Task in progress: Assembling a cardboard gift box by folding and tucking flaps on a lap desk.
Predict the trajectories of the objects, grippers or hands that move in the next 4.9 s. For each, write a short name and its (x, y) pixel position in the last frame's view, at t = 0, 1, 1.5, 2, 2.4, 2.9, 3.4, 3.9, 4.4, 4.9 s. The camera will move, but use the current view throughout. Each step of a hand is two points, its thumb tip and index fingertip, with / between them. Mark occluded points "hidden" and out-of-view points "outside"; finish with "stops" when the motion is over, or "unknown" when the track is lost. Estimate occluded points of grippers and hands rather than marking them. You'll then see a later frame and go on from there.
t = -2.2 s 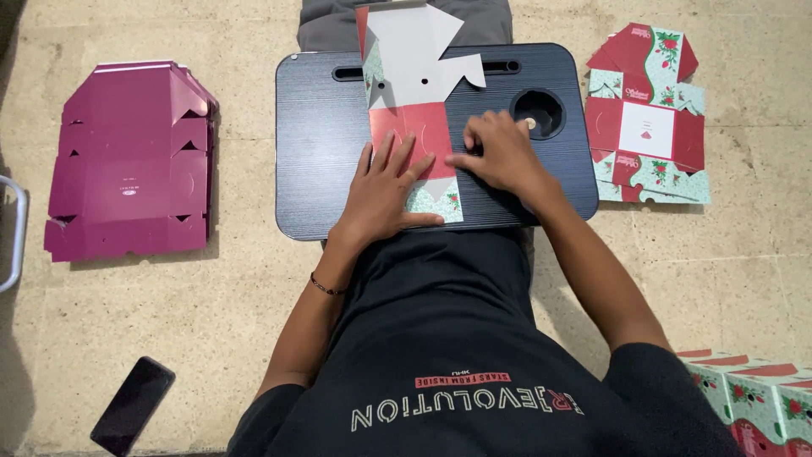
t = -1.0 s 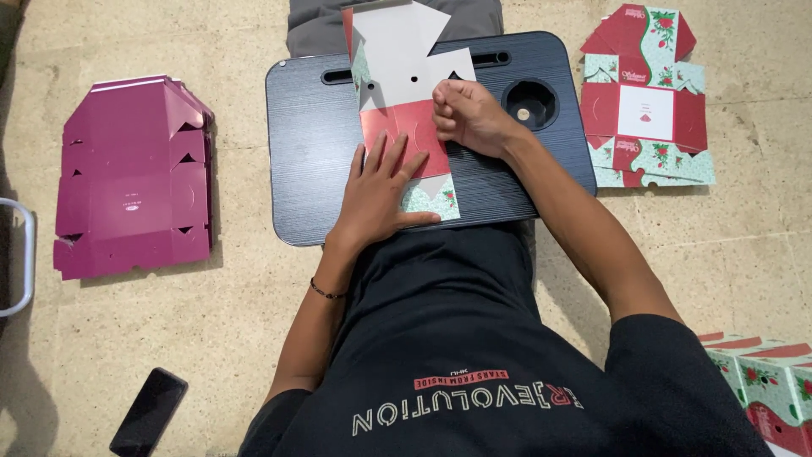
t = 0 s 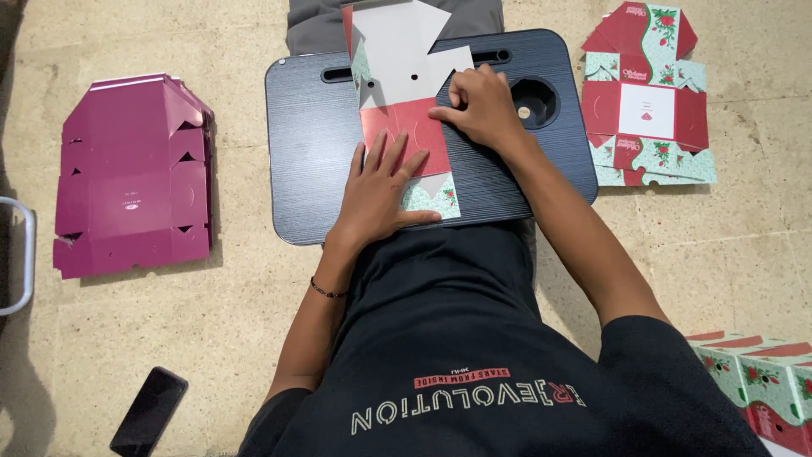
red and mint floral cardboard gift box: (402, 113) (401, 113) (401, 112) (400, 113) (403, 113) (378, 126) (391, 142) (393, 149) stops
left hand: (439, 218)/(425, 150) (439, 218)/(426, 152) (438, 217)/(427, 152) (439, 222)/(427, 153) (423, 228)/(423, 153) (350, 220)/(365, 194) (392, 203)/(391, 166) (413, 221)/(403, 165) (439, 192)/(421, 155) (440, 197)/(439, 154)
right hand: (429, 112)/(461, 105) (428, 115)/(465, 100) (423, 109)/(459, 80) (439, 171)/(464, 128) (439, 77)/(473, 51) (439, 102)/(463, 92) (442, 129)/(456, 144) (434, 142)/(447, 142) (443, 158)/(444, 151) (452, 153)/(472, 130)

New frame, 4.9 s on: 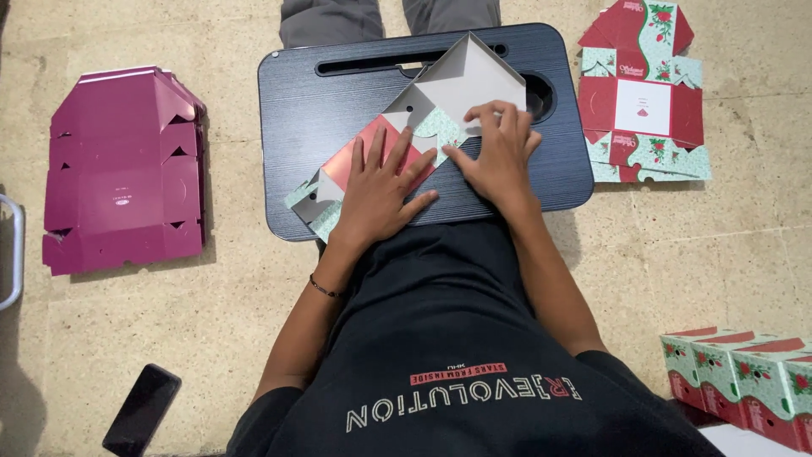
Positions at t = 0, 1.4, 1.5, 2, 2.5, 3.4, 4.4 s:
red and mint floral cardboard gift box: (396, 146) (395, 146) (395, 146) (395, 145) (395, 145) (385, 150) (344, 179)
left hand: (437, 193)/(436, 150) (436, 193)/(420, 140) (437, 193)/(420, 140) (437, 192)/(420, 142) (437, 191)/(421, 141) (403, 190)/(411, 164) (435, 191)/(431, 146)
right hand: (450, 149)/(469, 125) (435, 156)/(476, 95) (430, 160)/(473, 97) (440, 152)/(472, 102) (461, 135)/(478, 98) (493, 119)/(513, 105) (453, 144)/(454, 133)

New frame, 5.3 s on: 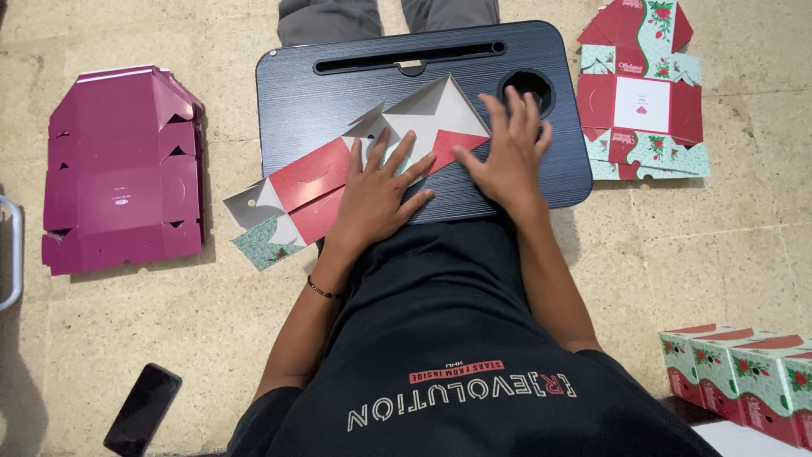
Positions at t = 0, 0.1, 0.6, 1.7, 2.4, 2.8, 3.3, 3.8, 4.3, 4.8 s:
red and mint floral cardboard gift box: (340, 176) (340, 176) (340, 176) (338, 176) (339, 176) (340, 174) (345, 173) (372, 153) (403, 127) (422, 147)
left hand: (432, 192)/(431, 159) (432, 191)/(431, 159) (430, 191)/(432, 158) (430, 193)/(431, 158) (431, 192)/(430, 158) (430, 192)/(429, 159) (394, 190)/(400, 164) (280, 222)/(254, 208) (318, 172)/(322, 167) (359, 164)/(364, 164)
right hand: (453, 151)/(480, 97) (437, 162)/(461, 104) (473, 142)/(504, 93) (470, 164)/(475, 152) (451, 156)/(473, 145) (463, 146)/(489, 135) (414, 180)/(428, 146) (407, 156)/(405, 141) (397, 154)/(395, 125) (385, 165)/(385, 166)

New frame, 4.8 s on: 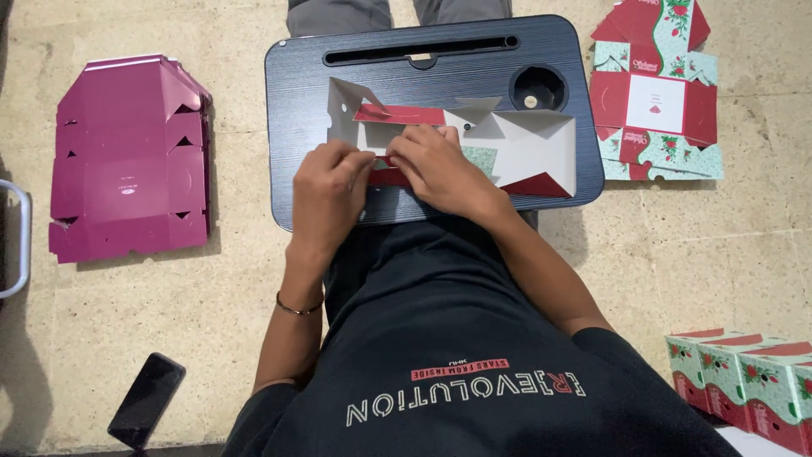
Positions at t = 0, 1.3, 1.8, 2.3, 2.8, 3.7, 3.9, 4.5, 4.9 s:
red and mint floral cardboard gift box: (431, 143) (431, 120) (419, 123) (419, 120) (419, 117) (412, 101) (391, 104) (432, 104) (451, 88)
left hand: (367, 159)/(372, 160) (406, 166)/(414, 159) (402, 169)/(414, 165) (401, 167)/(408, 162) (406, 170)/(412, 167) (384, 148)/(406, 138) (321, 125)/(326, 107) (387, 152)/(373, 144) (406, 159)/(410, 125)
right hand: (393, 161)/(393, 162) (426, 145)/(426, 146) (425, 146)/(426, 146) (427, 155)/(420, 148) (445, 155)/(431, 151) (438, 187)/(439, 180) (495, 161)/(495, 159) (414, 225)/(405, 215) (478, 152)/(500, 122)

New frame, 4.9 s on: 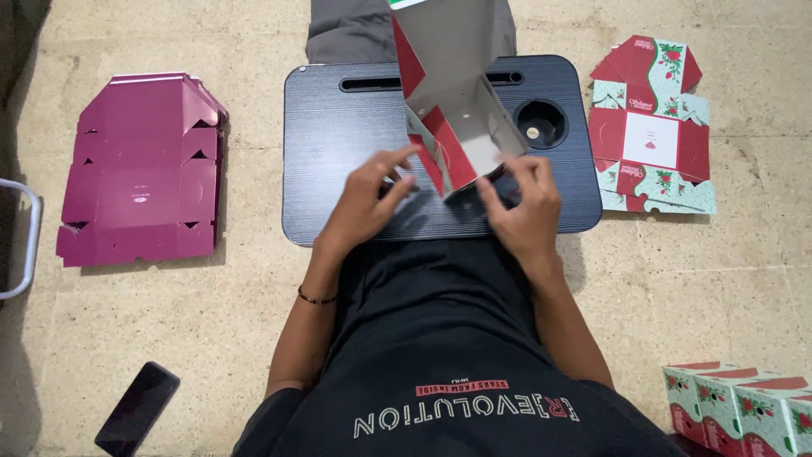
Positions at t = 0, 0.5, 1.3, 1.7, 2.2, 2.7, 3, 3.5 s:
red and mint floral cardboard gift box: (459, 117) (456, 115) (422, 133) (426, 134) (428, 135) (431, 134) (423, 140) (398, 145)
left hand: (415, 180)/(420, 149) (416, 157)/(436, 138) (416, 162)/(417, 159) (439, 171)/(441, 171) (432, 171)/(437, 176) (437, 180)/(446, 180) (398, 174)/(419, 183) (357, 166)/(345, 163)
right hand: (483, 177)/(504, 150) (456, 174)/(461, 162) (446, 164)/(446, 168) (447, 170)/(448, 171) (483, 176)/(485, 172) (462, 172)/(460, 174) (459, 203)/(460, 186) (456, 150)/(468, 121)

